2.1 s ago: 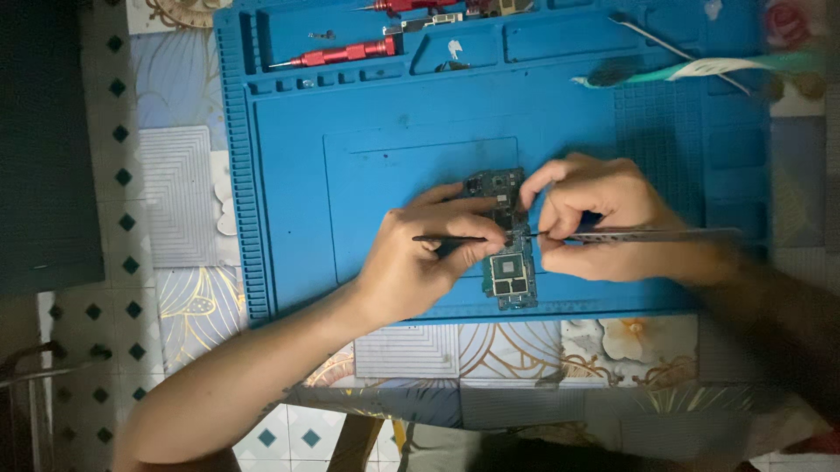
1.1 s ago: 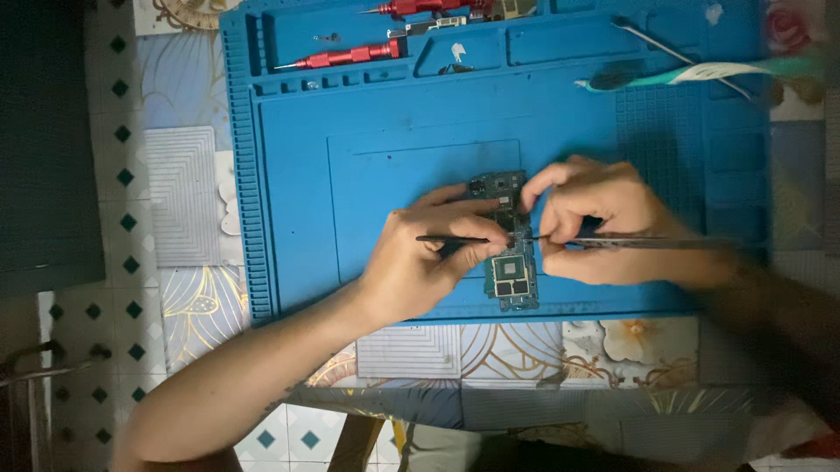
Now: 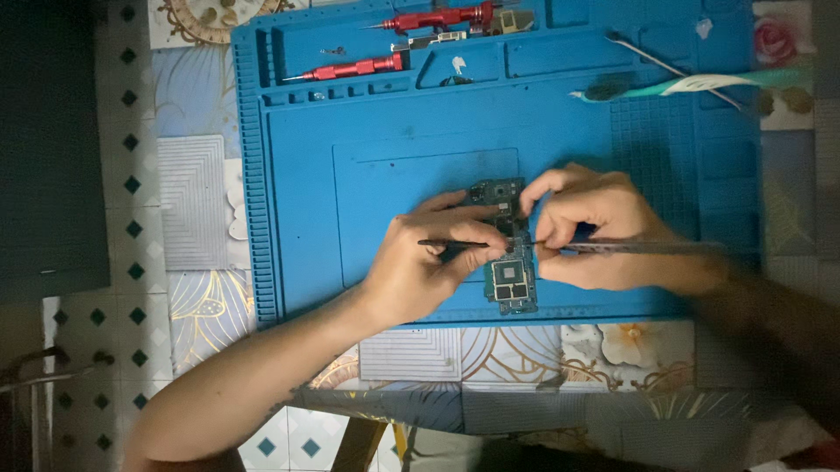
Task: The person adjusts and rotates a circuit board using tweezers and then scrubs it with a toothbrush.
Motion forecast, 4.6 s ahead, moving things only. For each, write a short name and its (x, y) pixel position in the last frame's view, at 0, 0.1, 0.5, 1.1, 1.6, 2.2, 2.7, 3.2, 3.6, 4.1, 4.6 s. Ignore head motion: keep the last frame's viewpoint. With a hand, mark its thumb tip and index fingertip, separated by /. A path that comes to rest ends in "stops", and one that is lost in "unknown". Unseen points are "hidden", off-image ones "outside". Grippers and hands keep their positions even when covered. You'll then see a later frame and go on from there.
silver perforated tweezers: (621, 248) (622, 245) (623, 247) (625, 248) (623, 248) (624, 246) (624, 246) (621, 246) (623, 247) (635, 237) (625, 242)
right hand: (531, 257)/(562, 251) (535, 254)/(562, 251) (536, 241)/(559, 253) (537, 244)/(558, 254) (542, 243)/(564, 253) (539, 241)/(561, 253) (535, 246)/(555, 251) (534, 241)/(555, 251) stops

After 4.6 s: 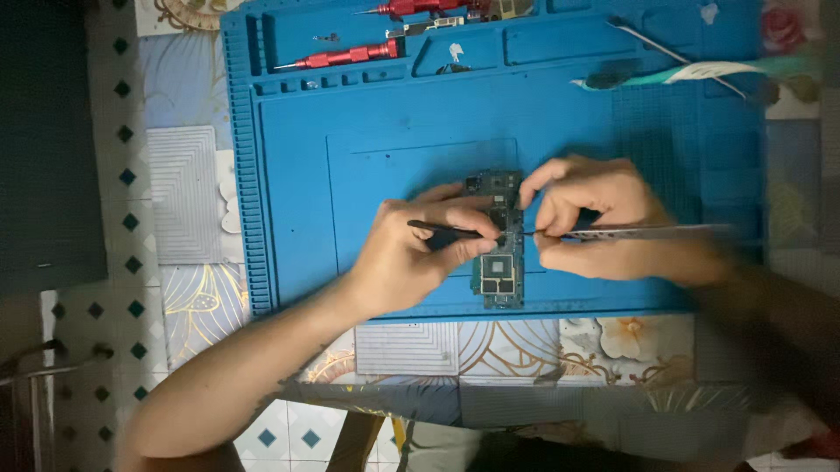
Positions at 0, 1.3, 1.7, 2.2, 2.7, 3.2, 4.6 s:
silver perforated tweezers: (626, 233) (609, 242) stops
left hand: (494, 239)/(498, 238) (481, 235)/(491, 237) (485, 236)/(489, 237) (485, 235)/(495, 237) stops
right hand: (539, 233)/(552, 245) (523, 239)/(538, 247) (522, 240)/(538, 251) (519, 246)/(542, 252) (518, 245)/(541, 251) (521, 251)/(545, 255) (514, 249)/(539, 251)

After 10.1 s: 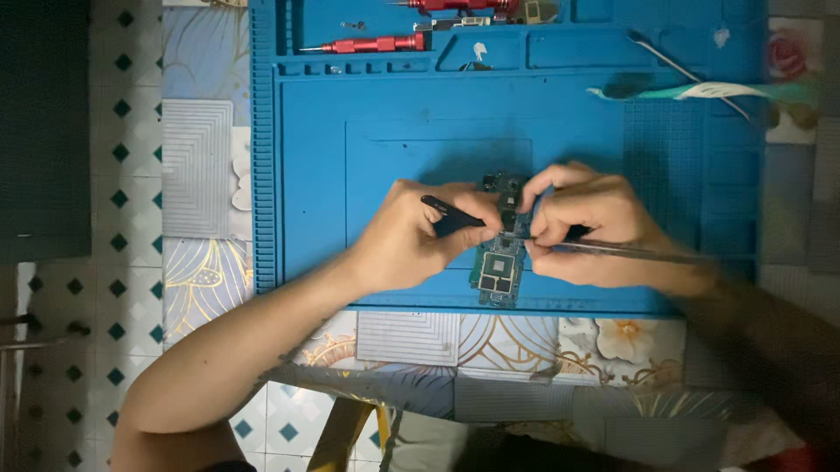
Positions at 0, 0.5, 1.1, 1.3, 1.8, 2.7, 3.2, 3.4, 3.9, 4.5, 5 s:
black tweezers: (458, 214) (458, 215) (458, 214) (458, 213) (453, 207) (439, 187) (441, 190) (441, 190) (439, 192) (461, 156) (467, 127)
silver perforated tweezers: (616, 249) (617, 249) (609, 252) (607, 251) (644, 202) (633, 213) (666, 222) (676, 218) (683, 209) (605, 198) (560, 164)
left hand: (494, 226)/(512, 230) (495, 224)/(509, 230) (496, 223)/(507, 228) (493, 226)/(507, 229) (489, 219)/(502, 213) (478, 209)/(482, 180) (480, 214)/(486, 188) (480, 213)/(485, 187) (478, 212)/(482, 189) (472, 201)/(462, 133) (484, 222)/(472, 149)
right hand: (521, 251)/(548, 253) (523, 244)/(551, 251) (516, 245)/(544, 251) (518, 243)/(541, 250) (541, 178)/(553, 168) (556, 166)/(547, 161) (615, 149)/(556, 139) (638, 148)/(557, 138) (680, 153)/(556, 144) (562, 167)/(551, 130) (683, 86)/(690, 67)

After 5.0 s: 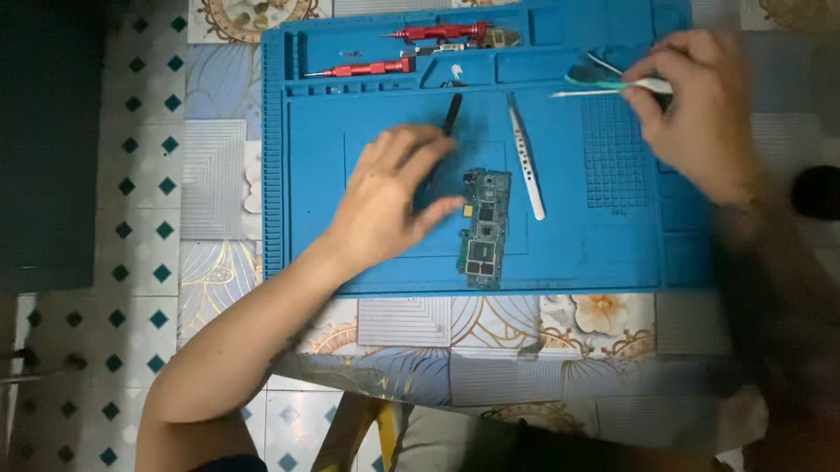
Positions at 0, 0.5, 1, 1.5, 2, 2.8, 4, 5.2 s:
phone circuit board: (486, 228) (487, 228) (488, 229) (487, 228) (488, 228) (489, 227) (487, 227) (461, 216)
silver perforated tweezers: (524, 156) (524, 156) (524, 156) (524, 156) (524, 156) (524, 156) (524, 156) (540, 149)
green and white toothbrush: (660, 85) (579, 205) (587, 203) (601, 204) (599, 215) (575, 219) (576, 200) (654, 106)
left hand: (467, 205)/(453, 144) (485, 267)/(488, 175) (485, 266)/(486, 175) (484, 266)/(487, 174) (485, 264)/(489, 174) (482, 274)/(488, 173) (481, 278)/(491, 178) (465, 205)/(458, 158)
right hand: (630, 90)/(633, 73) (538, 215)/(508, 207) (539, 217)/(508, 210) (563, 217)/(517, 212) (560, 238)/(529, 235) (533, 234)/(501, 233) (502, 234)/(560, 223) (558, 155)/(530, 159)

